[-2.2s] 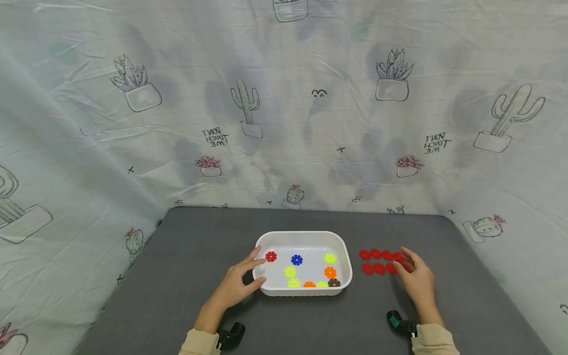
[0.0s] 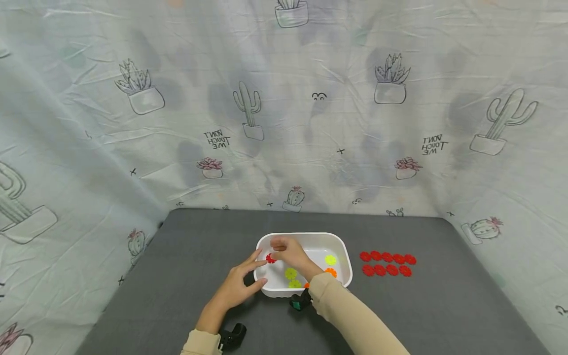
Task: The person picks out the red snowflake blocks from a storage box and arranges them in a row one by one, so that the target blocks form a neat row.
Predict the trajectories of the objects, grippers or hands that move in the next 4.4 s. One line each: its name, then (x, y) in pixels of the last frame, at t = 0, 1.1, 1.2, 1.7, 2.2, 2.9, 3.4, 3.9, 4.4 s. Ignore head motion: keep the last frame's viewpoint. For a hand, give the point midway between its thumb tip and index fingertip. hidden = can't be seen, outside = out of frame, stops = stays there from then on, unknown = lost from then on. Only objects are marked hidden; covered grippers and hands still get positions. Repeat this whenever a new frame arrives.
red snowflake block: (271, 258) (271, 258) (272, 258) (273, 257) (274, 251) (299, 245) (342, 249) (385, 254) (414, 261)
right hand: (267, 251) (267, 259) (267, 260) (267, 261) (269, 254) (296, 247) (340, 250) (385, 255) (414, 261)

